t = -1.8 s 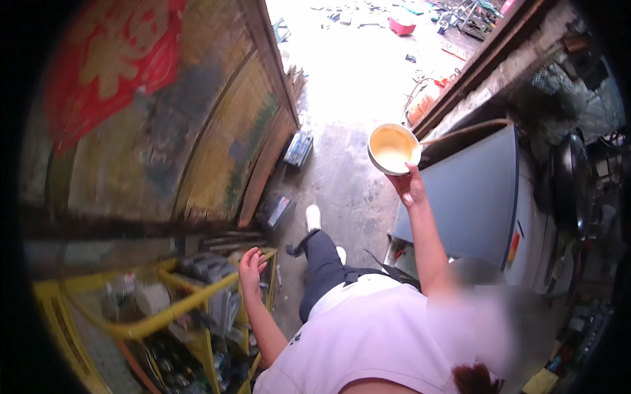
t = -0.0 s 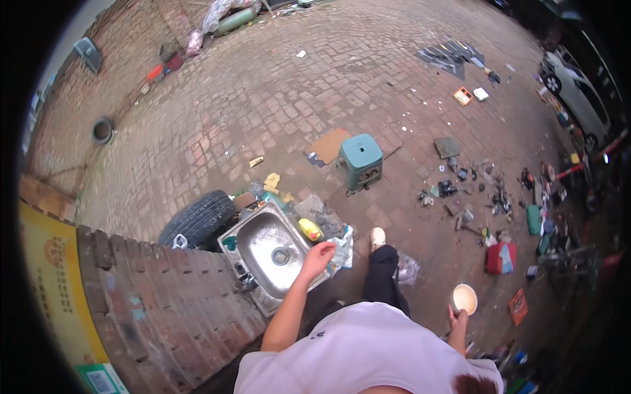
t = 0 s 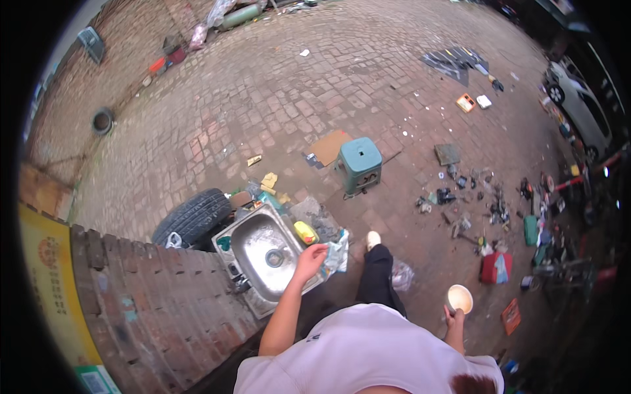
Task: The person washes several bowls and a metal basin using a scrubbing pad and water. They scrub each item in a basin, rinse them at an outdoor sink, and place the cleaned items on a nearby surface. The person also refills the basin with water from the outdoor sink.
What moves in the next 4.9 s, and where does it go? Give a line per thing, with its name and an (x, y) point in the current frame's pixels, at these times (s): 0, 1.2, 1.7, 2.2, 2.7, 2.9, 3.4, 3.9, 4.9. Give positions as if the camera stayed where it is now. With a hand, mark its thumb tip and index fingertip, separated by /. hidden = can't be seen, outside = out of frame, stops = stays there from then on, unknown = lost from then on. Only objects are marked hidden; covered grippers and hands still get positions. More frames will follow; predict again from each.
white ceramic bowl: (459, 299) (341, 218) (329, 236) (327, 238) (334, 236) (343, 237) (338, 343) outside outside
left hand: (325, 258)/(327, 252) (325, 251)/(317, 247) (315, 243)/(313, 241) (316, 245)/(312, 242) (321, 249)/(319, 251) (340, 265)/(343, 263) (332, 364)/(335, 347) outside outside
right hand: (456, 310)/(458, 305) (350, 222)/(347, 216) (338, 239)/(338, 230) (336, 241)/(336, 230) (344, 236)/(343, 229) (355, 237)/(350, 231) (329, 334)/(332, 335) outside outside

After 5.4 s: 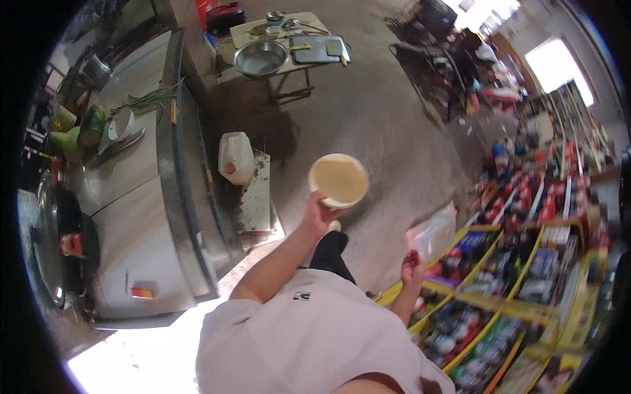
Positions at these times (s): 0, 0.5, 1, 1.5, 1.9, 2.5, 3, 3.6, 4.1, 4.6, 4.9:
white ceramic bowl: (338, 180) (257, 113) (255, 74) (256, 76) (255, 76) (250, 68) (256, 70) (259, 68) (261, 62) (257, 60) (251, 56)
steel wool scrubbing pad: hidden hidden (265, 67) (268, 69) (270, 71) (273, 74) (261, 52) (259, 66) (259, 65) (254, 62) (251, 54)
left hand: (324, 194)/(332, 185) (255, 123)/(253, 121) (258, 77)/(253, 80) (261, 77)/(250, 83) (260, 77)/(252, 83) (253, 70)/(244, 75) (256, 73)/(249, 78) (248, 72)/(252, 75) (249, 64)/(253, 72) (245, 61)/(246, 71) (244, 55)/(238, 63)
right hand: (421, 253)/(419, 249) (369, 90)/(364, 92) (291, 64)/(287, 67) (274, 74)/(272, 77) (272, 63)/(270, 66) (278, 78)/(277, 77) (268, 57)/(267, 55) (267, 70)/(263, 72) (264, 70)/(261, 70) (262, 68)/(259, 69) (265, 58)/(257, 58)

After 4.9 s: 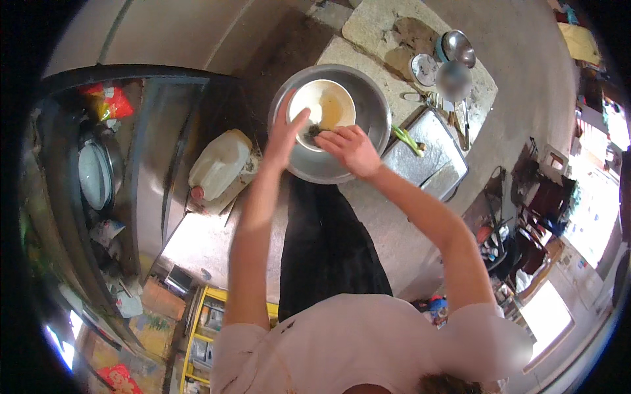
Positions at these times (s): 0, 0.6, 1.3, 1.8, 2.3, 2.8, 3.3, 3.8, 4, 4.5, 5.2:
white ceramic bowl: (322, 114) (274, 180) (221, 346) (215, 348) (193, 341) (156, 335) (107, 300) (77, 272) (76, 265) (97, 261) (112, 261)
steel wool scrubbing pad: (315, 132) hidden hidden (214, 348) (202, 352) (154, 340) (103, 314) (69, 276) (66, 269) (77, 261) (101, 276)
left hand: (307, 111)/(296, 96) (257, 207)/(256, 184) (226, 357)/(221, 345) (218, 359)/(215, 347) (197, 351)/(197, 343) (155, 343)/(155, 333) (109, 309)/(109, 300) (79, 279)/(80, 272) (78, 272)/(79, 266) (98, 261)/(96, 257) (109, 259)/(110, 256)
right hand: (334, 152)/(322, 139) (296, 227)/(279, 220) (243, 353)/(239, 354) (213, 343)/(213, 343) (202, 348)/(202, 347) (154, 333)/(152, 332) (100, 305)/(101, 307) (69, 270)/(69, 269) (67, 263)/(66, 263) (77, 256)/(78, 256) (102, 272)/(101, 272)

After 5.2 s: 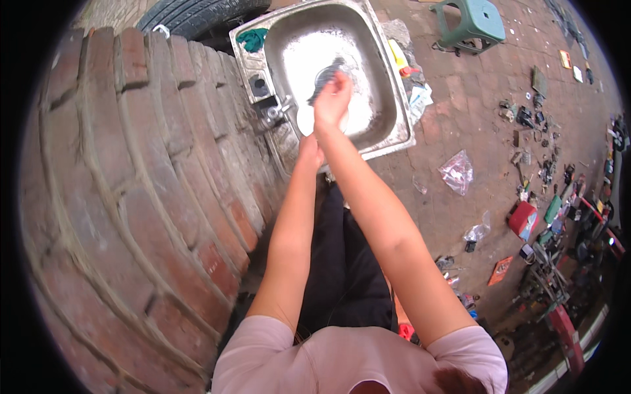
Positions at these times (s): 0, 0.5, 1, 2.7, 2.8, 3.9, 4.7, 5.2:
white ceramic bowl: (314, 118) (320, 111) (320, 109) (339, 113) (339, 113) (351, 116) (319, 167) (267, 329)
steel wool scrubbing pad: (326, 81) (308, 77) (314, 107) (348, 101) (348, 101) (342, 62) (341, 152) (279, 356)
left hand: (324, 129)/(327, 125) (316, 115)/(315, 112) (314, 120)/(318, 115) (316, 102)/(323, 111) (315, 102)/(322, 111) (345, 127)/(357, 129) (326, 190)/(328, 177) (270, 343)/(271, 330)
right hand: (332, 82)/(338, 72) (310, 80)/(312, 72) (320, 106)/(311, 103) (358, 118)/(350, 106) (358, 119)/(352, 107) (343, 62)/(346, 54) (348, 154)/(339, 143) (298, 358)/(282, 360)

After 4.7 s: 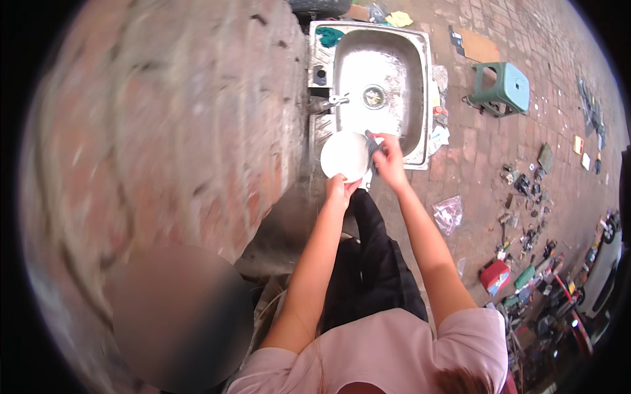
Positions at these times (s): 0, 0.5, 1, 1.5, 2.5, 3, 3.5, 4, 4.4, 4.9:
white ceramic bowl: (345, 157) (241, 288) (170, 296) (121, 281) (121, 312) (141, 332) (163, 342) (182, 341) stops
steel wool scrubbing pad: (372, 148) (245, 316) (166, 306) (120, 292) (111, 312) (138, 323) (163, 329) (184, 334) (185, 333) (186, 346)
left hand: (345, 176)/(348, 168) (237, 303)/(242, 291) (170, 308)/(176, 293) (123, 290)/(123, 276) (120, 310)/(122, 309) (141, 330)/(144, 331) (162, 343)/(169, 345) (178, 339)/(180, 339) (183, 341)/(186, 341) (182, 340)/(186, 339)
right hand: (376, 152)/(372, 140) (263, 325)/(247, 321) (187, 316)/(181, 314) (121, 292)/(119, 293) (109, 311)/(111, 312) (133, 330)/(139, 332) (159, 341)/(163, 341) (184, 335)/(185, 332) (184, 332)/(187, 333) (182, 345)/(186, 345)

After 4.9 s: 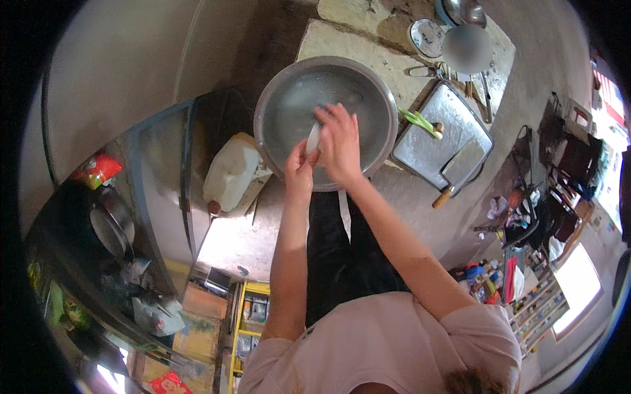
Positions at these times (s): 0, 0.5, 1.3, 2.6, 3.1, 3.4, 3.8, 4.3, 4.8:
white ceramic bowl: (314, 139) (317, 144) (328, 145) (313, 142) (314, 141) (310, 137) (313, 135) (318, 145) (326, 129)
steel wool scrubbing pad: (321, 112) (335, 119) (342, 122) (341, 118) (324, 125) (346, 123) (307, 140) (353, 113) (311, 145)
left hand: (313, 152)/(308, 138) (306, 153)/(305, 141) (314, 156)/(310, 141) (311, 157)/(305, 144) (299, 149)/(303, 136) (306, 154)/(298, 139) (306, 150)/(311, 138) (301, 160)/(304, 148) (326, 165)/(325, 149)
right hand: (324, 134)/(320, 115) (336, 122)/(330, 118) (345, 127)/(338, 121) (341, 121)/(335, 116) (336, 134)/(329, 124) (342, 129)/(340, 117) (322, 151)/(314, 142) (351, 116)/(344, 112) (327, 153)/(316, 141)

